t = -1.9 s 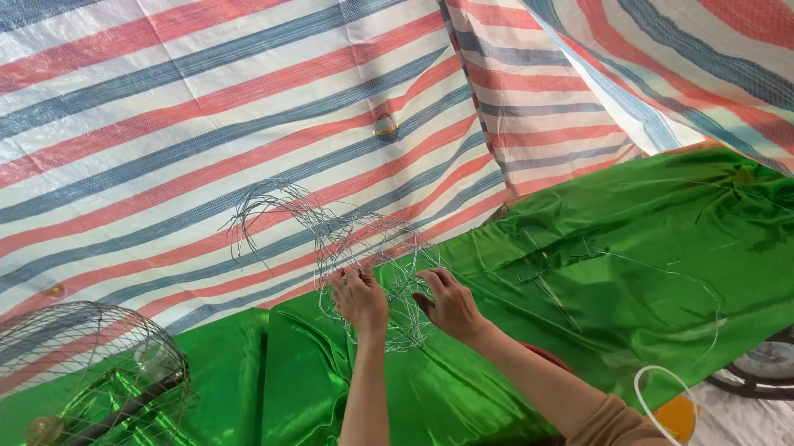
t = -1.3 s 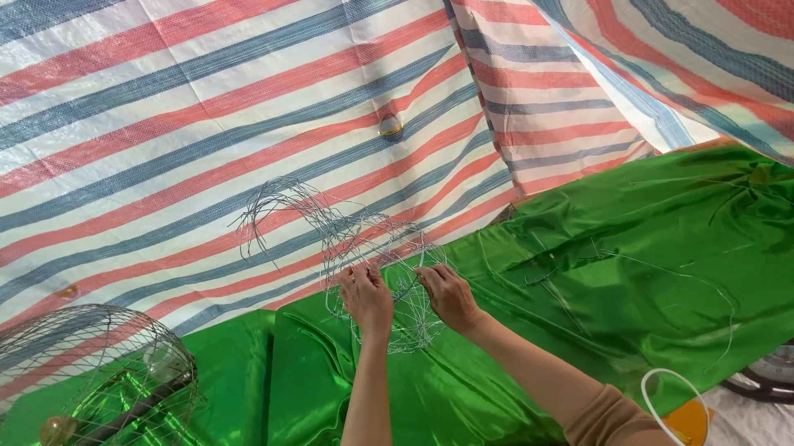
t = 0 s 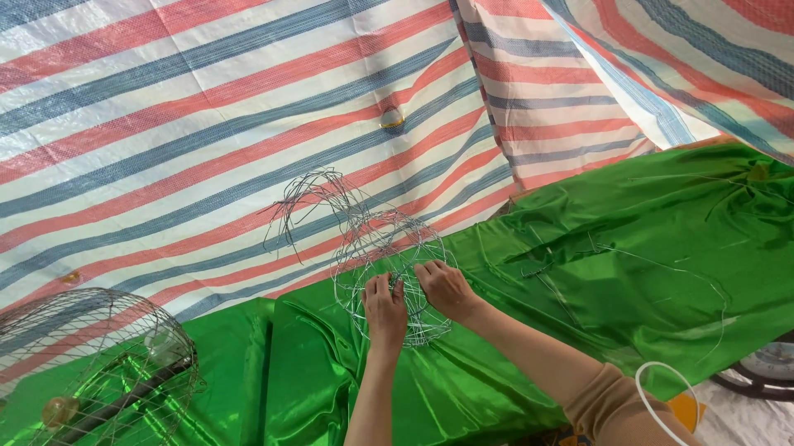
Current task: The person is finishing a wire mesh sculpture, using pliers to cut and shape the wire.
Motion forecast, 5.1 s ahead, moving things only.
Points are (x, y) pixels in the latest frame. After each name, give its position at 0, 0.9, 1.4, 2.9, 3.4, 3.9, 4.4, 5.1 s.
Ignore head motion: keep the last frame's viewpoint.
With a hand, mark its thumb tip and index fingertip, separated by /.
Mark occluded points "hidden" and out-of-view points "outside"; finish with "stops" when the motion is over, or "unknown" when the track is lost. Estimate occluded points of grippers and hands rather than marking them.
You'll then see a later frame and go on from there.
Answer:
silver wire mesh sculpture with curved neck: (387, 253) (392, 248) (396, 251) (394, 250) (394, 251) (399, 246) stops
left hand: (400, 281)/(391, 274) (415, 283)/(415, 274) (416, 291)/(428, 288) (419, 278)/(421, 276) (416, 282)/(420, 277) (412, 303)/(413, 292) (421, 317)/(416, 295) (414, 323)/(415, 310)
right hand: (420, 274)/(417, 270) (425, 279)/(418, 274) (425, 283)/(425, 286) (421, 267)/(418, 271) (420, 270)/(419, 273) (435, 287)/(434, 282) (431, 310)/(427, 304) (420, 316)/(422, 314)

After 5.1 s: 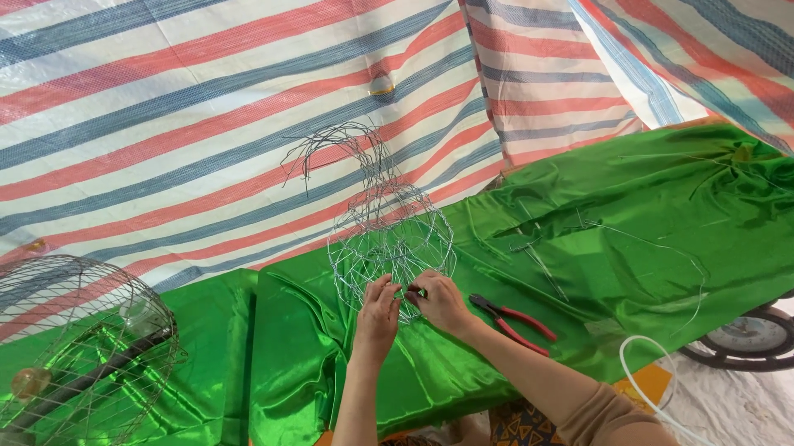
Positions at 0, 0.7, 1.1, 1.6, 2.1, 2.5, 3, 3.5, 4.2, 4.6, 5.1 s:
silver wire mesh sculpture with curved neck: (388, 224) (388, 225) (388, 226) (389, 225) (389, 223) (386, 212) (388, 211) (384, 215) (382, 220) (370, 226) (367, 223)
left hand: (399, 301)/(401, 288) (401, 283)/(393, 279) (403, 286)/(392, 283) (394, 292)/(392, 284) (410, 316)/(401, 303) (402, 302)/(404, 302) (401, 295)/(401, 286) (403, 289)/(404, 291) (402, 293)/(403, 301) (393, 297)/(395, 303) (387, 295)/(385, 297)
right hand: (406, 294)/(408, 292) (407, 286)/(407, 286) (407, 287)/(409, 286) (410, 286)/(413, 288) (412, 291)/(409, 287) (406, 270)/(397, 261) (405, 293)/(406, 287) (411, 292)/(414, 288) (412, 294)/(408, 291) (421, 288)/(418, 280) (420, 284)/(422, 265)

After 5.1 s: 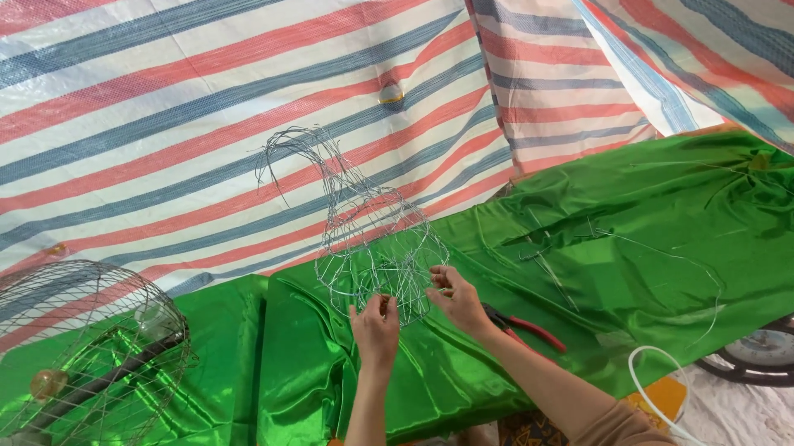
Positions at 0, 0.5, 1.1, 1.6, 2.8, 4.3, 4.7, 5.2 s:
silver wire mesh sculpture with curved neck: (376, 229) (387, 230) (388, 233) (385, 234) (381, 253) (391, 249) stops
left hand: (395, 301)/(392, 303) (393, 305)/(394, 306) (394, 316)/(392, 314) (393, 315)/(391, 316) (402, 315)/(397, 302) (416, 310)/(409, 306) (404, 313)/(400, 303) (396, 318)/(388, 309)
right hand: (427, 291)/(430, 272) (399, 310)/(406, 314) (399, 318)/(406, 321) (408, 318)/(407, 317) (432, 256)/(438, 266) (407, 297)/(447, 238) stops

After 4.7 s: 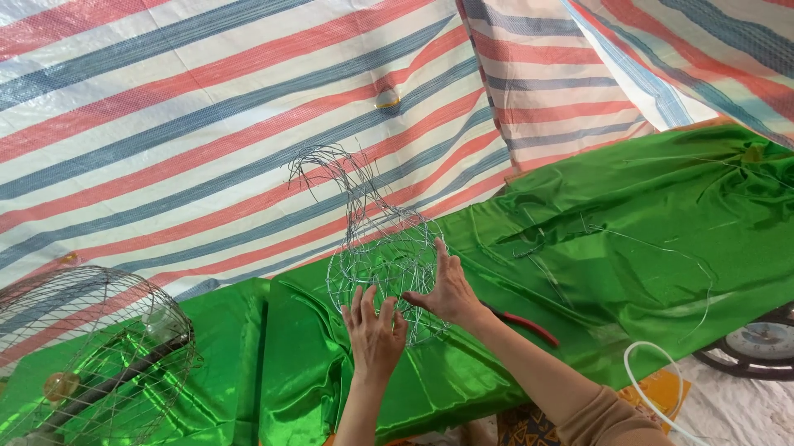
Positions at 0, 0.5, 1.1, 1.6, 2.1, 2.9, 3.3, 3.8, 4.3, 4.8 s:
silver wire mesh sculpture with curved neck: (385, 249) (383, 253) (379, 256) (373, 262) (377, 262) (382, 264) (370, 274) (338, 297) (332, 297) (372, 275)
left hand: (396, 314)/(392, 303) (389, 318)/(381, 309) (388, 310)/(359, 291) (390, 289)/(379, 289) (387, 273)/(372, 279) (381, 287)/(345, 269) (352, 295)/(308, 280) (286, 317)/(273, 312) (267, 317)/(272, 295) (313, 280)/(322, 266)
right hand: (400, 298)/(437, 238) (403, 299)/(438, 240) (415, 291)/(428, 253) (410, 307)/(420, 264) (407, 319)/(421, 274) (420, 312)/(428, 271) (396, 334)/(406, 284) (419, 309)/(437, 263) (439, 296)/(424, 299) (475, 321)/(466, 319)

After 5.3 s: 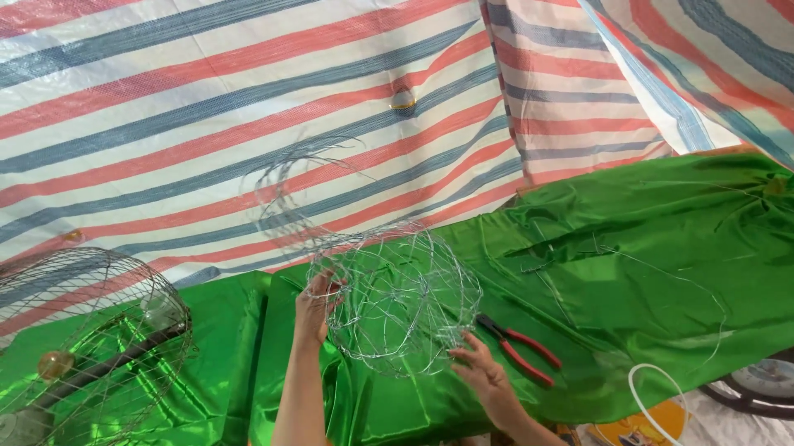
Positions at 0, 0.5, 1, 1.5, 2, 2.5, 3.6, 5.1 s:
left hand: (328, 272)/(336, 272) (313, 299)/(315, 282) (409, 351)/(396, 341) (376, 354)/(377, 353) (368, 355)/(369, 356) (362, 361)/(365, 363) (351, 336)/(356, 320) (335, 342)/(344, 330)
right hand: (458, 368)/(448, 357) (456, 387)/(442, 374) (443, 399)/(431, 381) (462, 376)/(454, 360) (462, 323)/(465, 294) (455, 309)/(448, 295) (450, 322)/(448, 304) (455, 314)/(453, 294)

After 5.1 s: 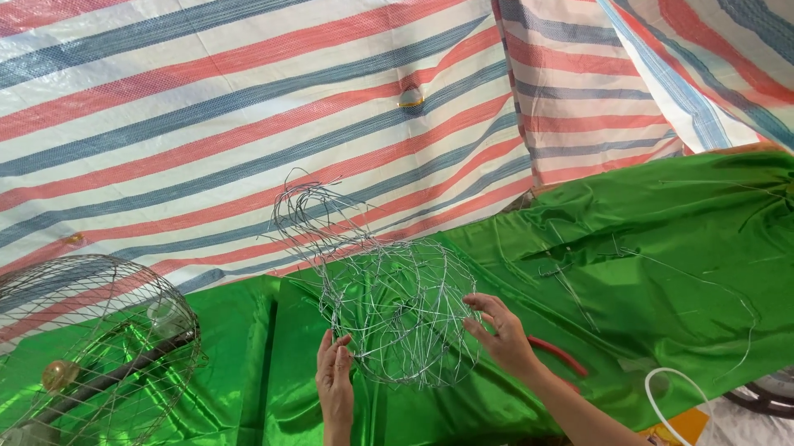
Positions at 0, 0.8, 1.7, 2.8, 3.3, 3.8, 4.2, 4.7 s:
silver wire mesh sculpture with curved neck: (390, 297) (415, 288) (415, 291) (400, 299) (402, 300) (407, 301) stops
left hand: (342, 351)/(351, 339) (377, 341)/(376, 330) (407, 307)/(401, 308) (421, 344)/(390, 301) (408, 336)/(382, 304) (392, 307)/(381, 294) (399, 307)/(396, 294) (408, 308)/(390, 298)
right hand: (467, 322)/(464, 301) (446, 340)/(448, 321) (433, 337)/(433, 325) (433, 337)/(421, 297) (429, 337)/(418, 293) (410, 316)/(404, 276) (412, 319)/(410, 273) (409, 327)/(410, 277)

